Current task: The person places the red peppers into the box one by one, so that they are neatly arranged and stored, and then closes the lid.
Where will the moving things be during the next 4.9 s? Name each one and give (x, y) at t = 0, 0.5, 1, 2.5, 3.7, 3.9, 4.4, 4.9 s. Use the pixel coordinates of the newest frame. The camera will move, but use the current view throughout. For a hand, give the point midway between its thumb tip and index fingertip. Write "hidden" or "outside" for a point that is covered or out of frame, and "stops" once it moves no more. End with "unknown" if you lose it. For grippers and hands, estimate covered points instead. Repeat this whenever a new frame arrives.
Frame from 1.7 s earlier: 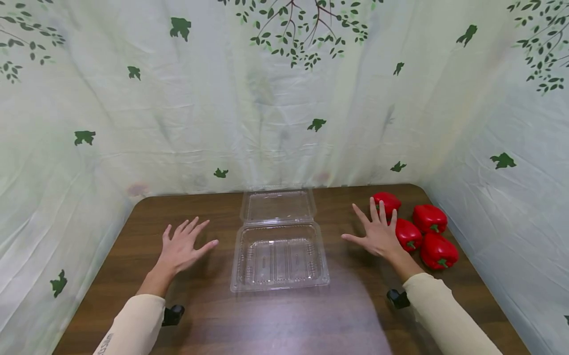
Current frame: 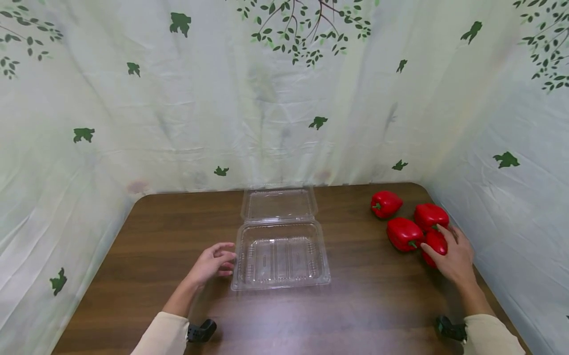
red bell pepper: (438, 248) (439, 249) (439, 248) (442, 248) (436, 226) (428, 220) (402, 214) (374, 213)
right hand: (424, 235) (424, 241) (426, 242) (434, 244) (429, 225) (424, 220) (398, 214) (371, 212)

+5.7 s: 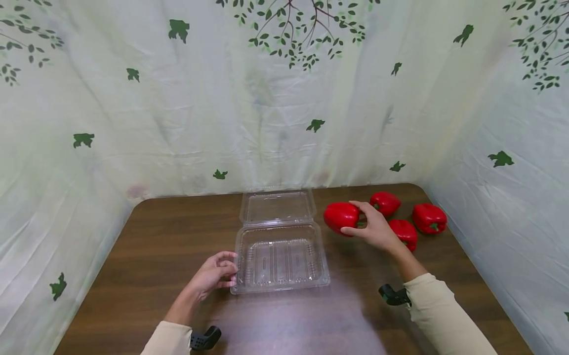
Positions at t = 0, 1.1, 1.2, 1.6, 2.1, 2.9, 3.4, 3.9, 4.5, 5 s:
red bell pepper: (341, 217) (310, 231) (307, 232) (301, 235) (293, 241) (275, 255) (265, 263) (261, 268) stops
right hand: (338, 215) (307, 229) (304, 230) (298, 233) (290, 238) (272, 252) (261, 260) (257, 267) stops

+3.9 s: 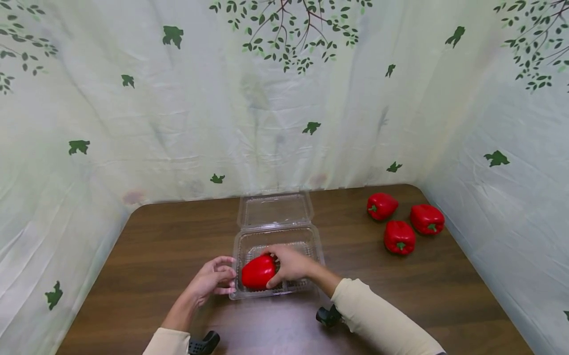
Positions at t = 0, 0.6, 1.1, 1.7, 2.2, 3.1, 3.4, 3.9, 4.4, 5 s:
right hand: (255, 271) (254, 269) (254, 271) (254, 270) (255, 270) (291, 227) (318, 214) (366, 206) (381, 222) (382, 228)

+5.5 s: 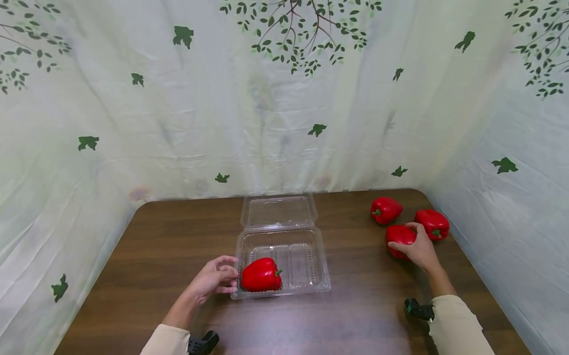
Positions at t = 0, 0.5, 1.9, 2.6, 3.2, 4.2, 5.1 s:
red bell pepper: (401, 240) (402, 239) (392, 240) (374, 239) (360, 237) (335, 236) (311, 247)
right hand: (391, 232) (391, 233) (386, 237) (369, 235) (357, 232) (333, 232) (309, 242)

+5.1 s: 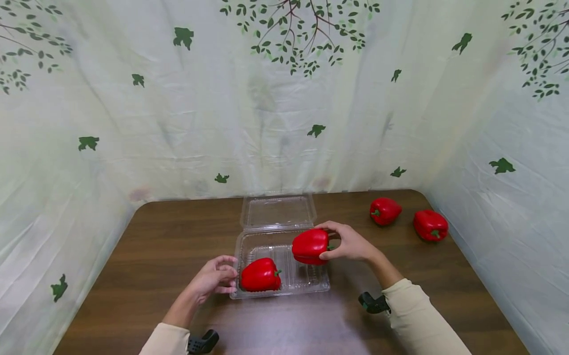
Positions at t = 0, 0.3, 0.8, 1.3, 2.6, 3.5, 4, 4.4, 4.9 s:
red bell pepper: (310, 247) (306, 250) (303, 254) (301, 260) (299, 266) (297, 269) stops
right hand: (308, 241) (304, 244) (299, 249) (296, 253) (292, 261) (294, 264) stops

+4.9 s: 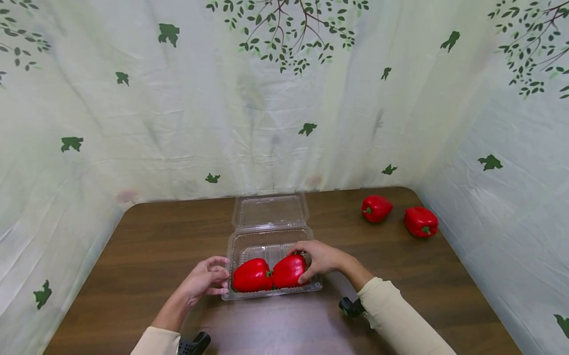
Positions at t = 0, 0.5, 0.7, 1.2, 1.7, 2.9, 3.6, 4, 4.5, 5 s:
right hand: (285, 268) (285, 261) (290, 249) (321, 218) (349, 201) (356, 202) (360, 206) (363, 206) (368, 208) (369, 208)

